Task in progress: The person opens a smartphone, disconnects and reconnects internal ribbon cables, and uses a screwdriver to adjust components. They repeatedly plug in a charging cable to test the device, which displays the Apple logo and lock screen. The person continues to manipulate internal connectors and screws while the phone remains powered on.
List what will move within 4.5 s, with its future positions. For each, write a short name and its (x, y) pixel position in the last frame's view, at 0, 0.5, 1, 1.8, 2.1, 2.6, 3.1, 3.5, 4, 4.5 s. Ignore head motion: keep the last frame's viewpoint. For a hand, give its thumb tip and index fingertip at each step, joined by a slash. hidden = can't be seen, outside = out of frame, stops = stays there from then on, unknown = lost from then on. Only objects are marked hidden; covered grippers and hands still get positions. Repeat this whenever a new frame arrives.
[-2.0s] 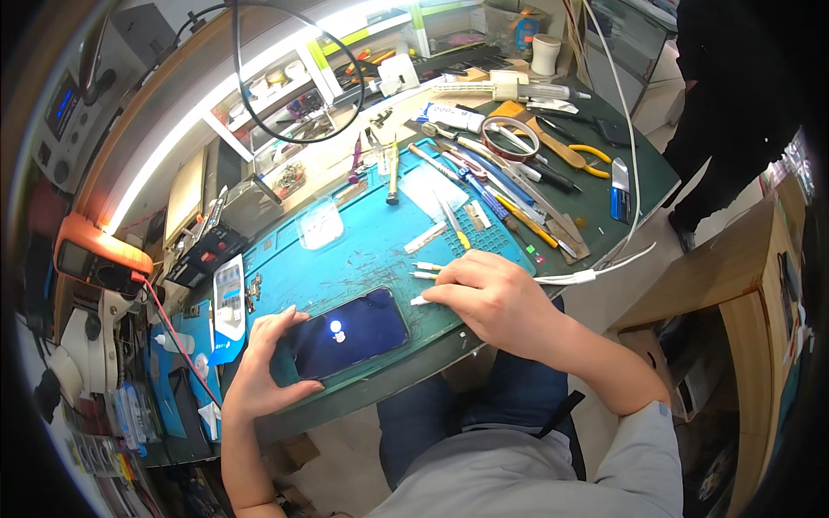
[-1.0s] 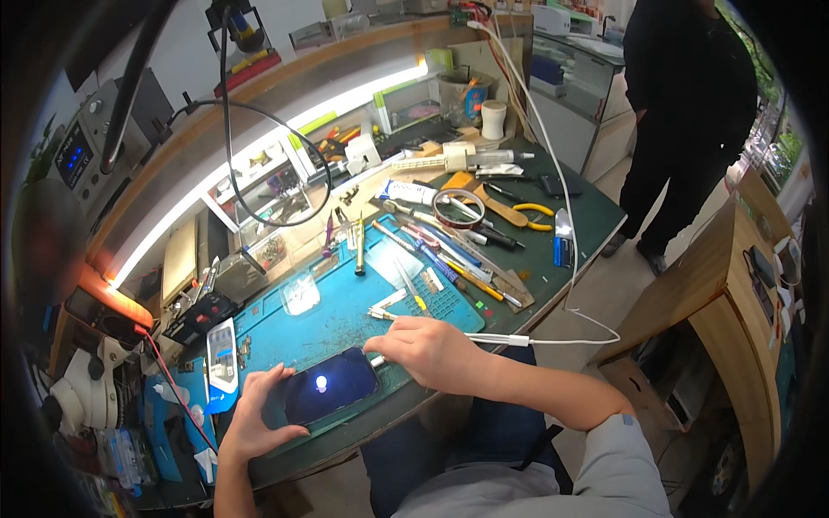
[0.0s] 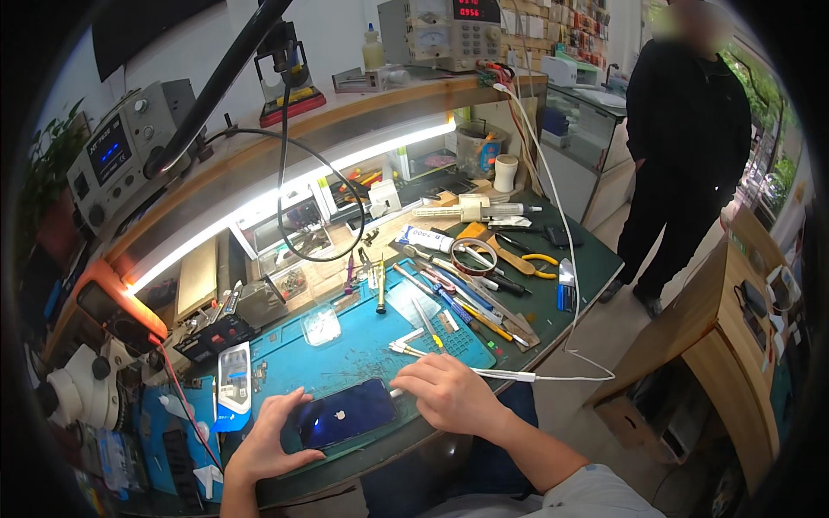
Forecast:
white multi-head charging cable: (496, 374) (496, 373) (496, 374) (495, 374) (495, 374) (501, 377) (512, 377) (528, 397) (529, 404) (530, 405)

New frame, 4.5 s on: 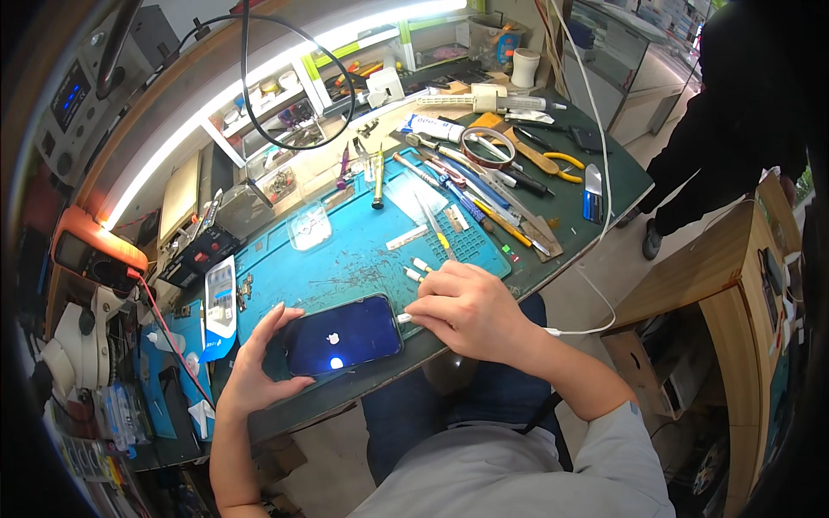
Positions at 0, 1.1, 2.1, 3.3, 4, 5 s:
white multi-head charging cable: (551, 330) (547, 338) (549, 338) (506, 277) (502, 296) (502, 296)
small metal connector cover plate: hidden hidden hidden hidden (316, 226) (345, 227)
right hand: (417, 321)/(420, 314) (436, 297)/(425, 281) (437, 293)/(426, 280) (414, 183)/(414, 170) (350, 227)/(338, 205) (372, 220)/(376, 210)

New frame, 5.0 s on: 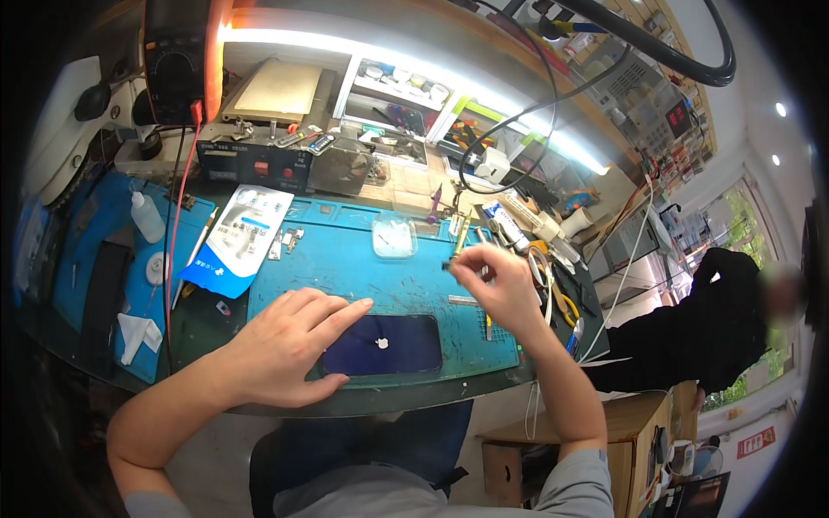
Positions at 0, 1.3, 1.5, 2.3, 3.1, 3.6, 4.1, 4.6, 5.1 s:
dark smartphone: (381, 344) (381, 344) (381, 343) (382, 343) (362, 340) (354, 338) (377, 344) stops
white multi-head charging cable: (536, 382) (536, 382) (536, 382) (554, 361) (547, 388) (547, 387) (549, 395) (527, 382) (447, 340)
small metal connector cover plate: (448, 265) (457, 328) (462, 312) (448, 325) (448, 325) (448, 325) (448, 325) (448, 325) (459, 302)
left hand: (336, 377)/(367, 305) (333, 379)/(368, 287) (332, 377)/(368, 288) (325, 380)/(362, 289) (298, 374)/(336, 282) (291, 373)/(329, 277) (316, 381)/(355, 287) (329, 381)/(363, 284) (334, 374)/(367, 287)
right hand: (453, 270)/(456, 263) (461, 328)/(457, 329) (464, 318)/(464, 312) (568, 288)/(575, 281) (455, 345)/(455, 342) (452, 343)/(453, 340) (464, 346)/(457, 340) (462, 329)/(468, 313) (470, 310)/(480, 309)

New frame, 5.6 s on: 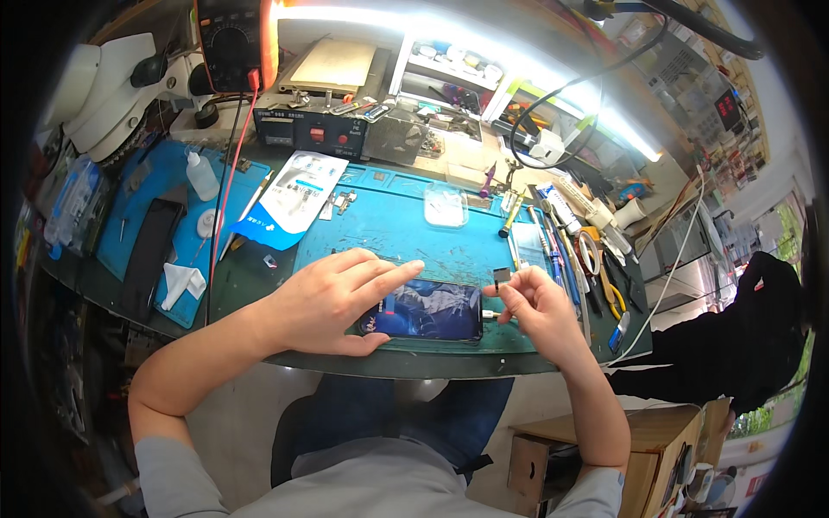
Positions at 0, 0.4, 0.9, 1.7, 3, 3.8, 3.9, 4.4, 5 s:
small metal connector cover plate: (501, 276) (502, 277) (521, 264) hidden (414, 286) (407, 288) (407, 288) (421, 290) (421, 290)
left hand: (377, 333)/(420, 264) (376, 333)/(418, 266) (378, 290)/(405, 237) (378, 253)/(408, 217) (376, 267)/(402, 232) (378, 271)/(402, 234) (379, 270)/(402, 234) (375, 271)/(400, 236) (361, 265)/(383, 237)
right hand: (501, 288)/(504, 290) (500, 291)/(501, 293) (524, 277)/(524, 274) (523, 296)/(521, 286) (440, 323)/(434, 298) (439, 321)/(433, 299) (439, 321)/(434, 299) (432, 320)/(430, 302) (565, 264)/(572, 265)

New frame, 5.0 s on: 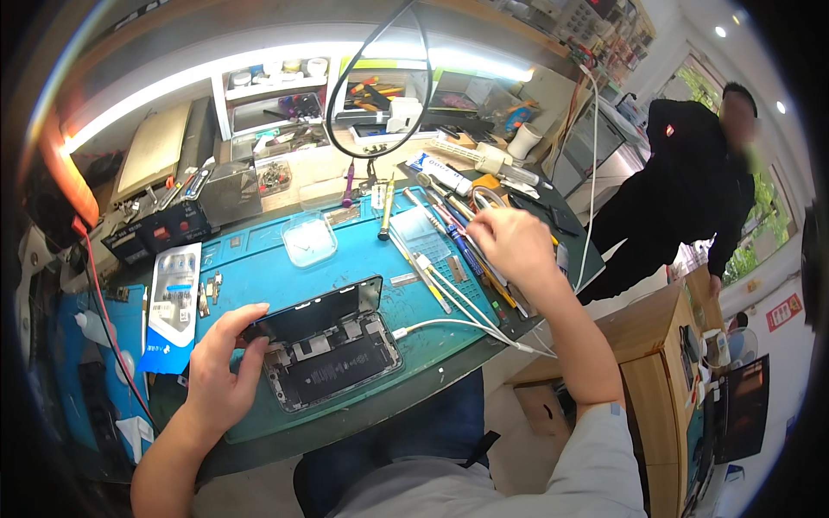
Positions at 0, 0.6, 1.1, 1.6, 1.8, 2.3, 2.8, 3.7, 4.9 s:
gold precision screwdriver: hidden hidden (445, 190) (379, 212) (351, 210) (345, 205) (344, 208) (361, 336) (352, 339)
left hand: (257, 343)/(259, 310) (254, 348)/(256, 314) (265, 346)/(266, 313) (272, 352)/(274, 320) (272, 354)/(279, 320) (281, 364)/(290, 349) (277, 364)/(288, 350) (296, 367)/(283, 348) (288, 363)/(281, 354)
right hand: (468, 229)/(478, 225) (487, 255)/(496, 252) (463, 187)/(468, 186) (381, 207)/(382, 180) (359, 209)/(359, 181) (349, 203)/(352, 179) (348, 205)/(350, 181) (367, 340)/(390, 277) (354, 346)/(373, 288)

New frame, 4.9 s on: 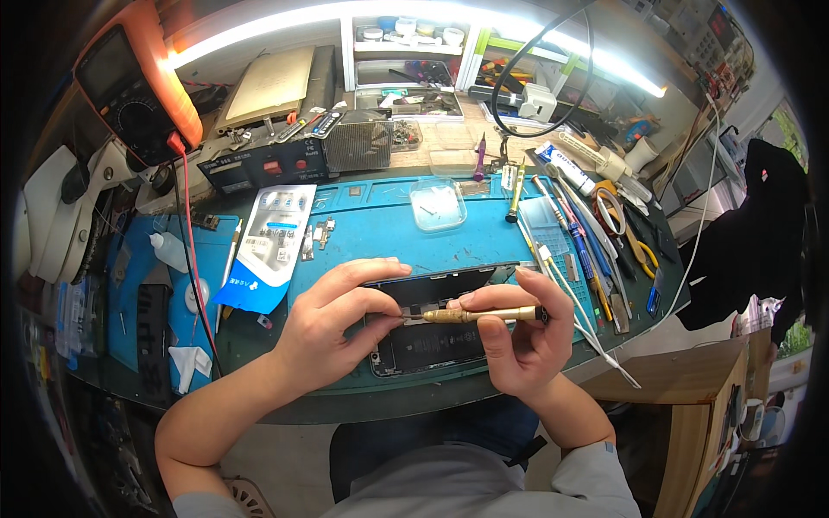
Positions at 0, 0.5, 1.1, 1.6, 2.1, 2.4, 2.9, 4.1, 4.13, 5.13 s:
gold precision screwdriver: (477, 315) (477, 315) (489, 308) (495, 306) (482, 307) (479, 305) (478, 305) (474, 305) (473, 305) (484, 305)
left hand: (390, 325)/(389, 314) (390, 325)/(390, 313) (380, 315)/(402, 301) (420, 407)/(414, 324) unknown
right hand: (475, 322)/(513, 269) (475, 321)/(510, 271) (474, 312)/(495, 261) (475, 313)/(498, 265) (463, 313)/(476, 270) (461, 312)/(473, 269) (460, 311)/(467, 269) (468, 311)/(484, 247) (468, 310)/(484, 247) (469, 312)/(485, 264)

